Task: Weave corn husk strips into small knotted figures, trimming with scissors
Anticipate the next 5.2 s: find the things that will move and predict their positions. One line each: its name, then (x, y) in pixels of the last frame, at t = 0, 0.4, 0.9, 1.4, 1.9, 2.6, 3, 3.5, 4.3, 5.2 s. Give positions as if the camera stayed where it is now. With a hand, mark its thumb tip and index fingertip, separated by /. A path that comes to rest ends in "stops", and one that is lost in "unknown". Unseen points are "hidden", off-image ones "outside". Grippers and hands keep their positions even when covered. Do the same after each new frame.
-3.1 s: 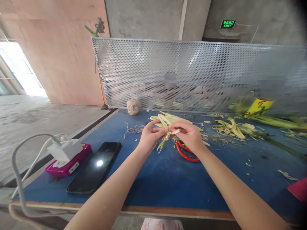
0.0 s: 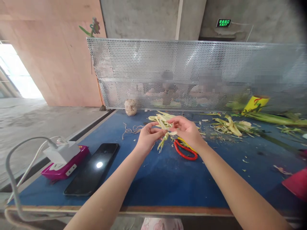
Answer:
knotted corn husk figure: (166, 136) (165, 141) (166, 140) (167, 137) (169, 137) (167, 137) (168, 138) (166, 138) (169, 136) (172, 138)
left hand: (168, 131)/(162, 125) (165, 133)/(159, 125) (164, 132)/(159, 126) (166, 131)/(161, 124) (167, 130)/(162, 124) (167, 129)/(158, 121) (168, 131)/(160, 123) (168, 131)/(160, 123) (167, 129)/(156, 113) (171, 129)/(158, 111)
right hand: (169, 129)/(168, 124) (162, 140)/(166, 138) (166, 134)/(166, 137) (167, 128)/(167, 129) (167, 128)/(171, 124) (170, 129)/(165, 129) (170, 132)/(166, 134) (173, 132)/(171, 136) (177, 131)/(171, 134) (179, 132)/(180, 137)

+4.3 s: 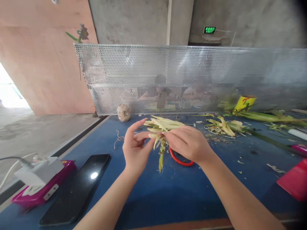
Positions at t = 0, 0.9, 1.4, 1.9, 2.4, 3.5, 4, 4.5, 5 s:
left hand: (159, 137)/(146, 121) (163, 137)/(149, 118) (160, 147)/(146, 127) (160, 139)/(145, 118) (162, 136)/(149, 119) (164, 137)/(150, 118) (166, 139)/(157, 125) (164, 137)/(157, 123) (166, 138)/(155, 123)
right hand: (170, 139)/(164, 141) (172, 140)/(174, 145) (172, 139)/(170, 140) (169, 134)/(170, 138) (167, 134)/(168, 140) (164, 133)/(171, 139) (166, 135)/(166, 139) (169, 134)/(161, 134) (168, 135)/(166, 137)

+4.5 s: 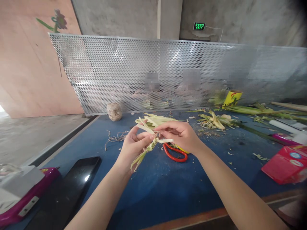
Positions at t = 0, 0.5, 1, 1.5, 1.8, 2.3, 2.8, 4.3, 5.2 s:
knotted corn husk figure: (153, 144) (154, 145) (157, 147) (160, 149) (163, 152) (164, 152) (161, 150) (159, 143) (156, 140)
left hand: (156, 135)/(148, 121) (158, 136)/(147, 121) (158, 138)/(143, 117) (161, 143)/(135, 110) (165, 146)/(143, 110) (165, 145)/(138, 109) (163, 142)/(134, 107) (155, 136)/(131, 109) (154, 133)/(129, 111)
right hand: (161, 133)/(153, 132) (160, 134)/(158, 136) (160, 134)/(162, 138) (158, 134)/(161, 137) (158, 136)/(168, 141) (158, 135)/(168, 142) (158, 134)/(164, 138) (159, 136)/(156, 136) (159, 134)/(158, 135)

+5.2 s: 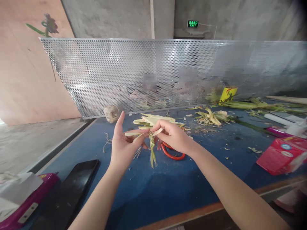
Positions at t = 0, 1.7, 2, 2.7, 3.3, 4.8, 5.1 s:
knotted corn husk figure: (152, 140) (151, 140) (154, 137) (146, 130) (143, 137) (153, 135) (153, 136)
left hand: (150, 134)/(125, 113) (148, 134)/(116, 112) (148, 135)/(127, 115) (142, 131)/(119, 113) (144, 131)/(134, 121) (148, 134)/(125, 112) (148, 134)/(125, 112)
right hand: (154, 134)/(154, 135) (150, 131)/(151, 133) (152, 128)/(154, 130) (157, 125)/(158, 126) (147, 136)/(151, 128) (153, 129)/(157, 124) (152, 129)/(156, 127)

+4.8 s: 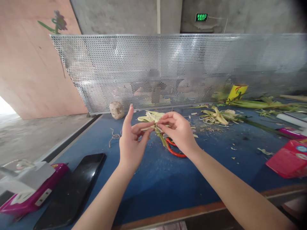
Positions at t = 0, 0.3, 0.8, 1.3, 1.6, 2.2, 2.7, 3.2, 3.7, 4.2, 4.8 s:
knotted corn husk figure: (158, 131) (159, 132) (160, 134) (159, 131) (159, 131) (157, 134) (160, 135) (160, 137) (157, 135) (154, 136) (154, 137)
left hand: (153, 129)/(131, 107) (154, 130)/(131, 107) (156, 133)/(135, 108) (149, 126)/(134, 111) (155, 130)/(136, 115) (155, 133)/(139, 114) (157, 137)/(143, 116) (159, 137)/(143, 117) (154, 136)/(140, 113) (151, 137)/(135, 112) (149, 138)/(137, 115)
right hand: (158, 125)/(162, 120) (157, 125)/(162, 123) (157, 126)/(155, 125) (159, 122)/(158, 123) (158, 125)/(156, 126) (156, 131)/(156, 128) (156, 129)/(155, 129) (156, 130)/(155, 129) (154, 132)/(155, 133) (154, 132)/(157, 135) (155, 131)/(158, 134)

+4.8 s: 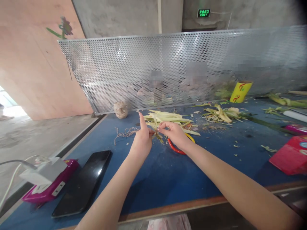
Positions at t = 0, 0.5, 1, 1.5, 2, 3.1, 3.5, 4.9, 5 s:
knotted corn husk figure: (156, 134) (154, 134) (156, 134) (156, 135) (158, 134) (157, 136) (159, 138) (159, 142) (156, 141)
left hand: (152, 135)/(140, 114) (150, 136)/(141, 115) (157, 131)/(143, 119) (154, 129)/(139, 116) (154, 128)/(138, 116) (157, 135)/(140, 120) (157, 138)/(142, 116) (156, 136)/(132, 120) (155, 136)/(134, 117)
right hand: (157, 129)/(160, 132) (154, 131)/(156, 133) (156, 128)/(157, 129) (153, 134)/(154, 132) (155, 130)/(156, 129) (156, 131)/(155, 133) (158, 131)/(157, 135) (157, 135)/(155, 131) (157, 134)/(156, 133)

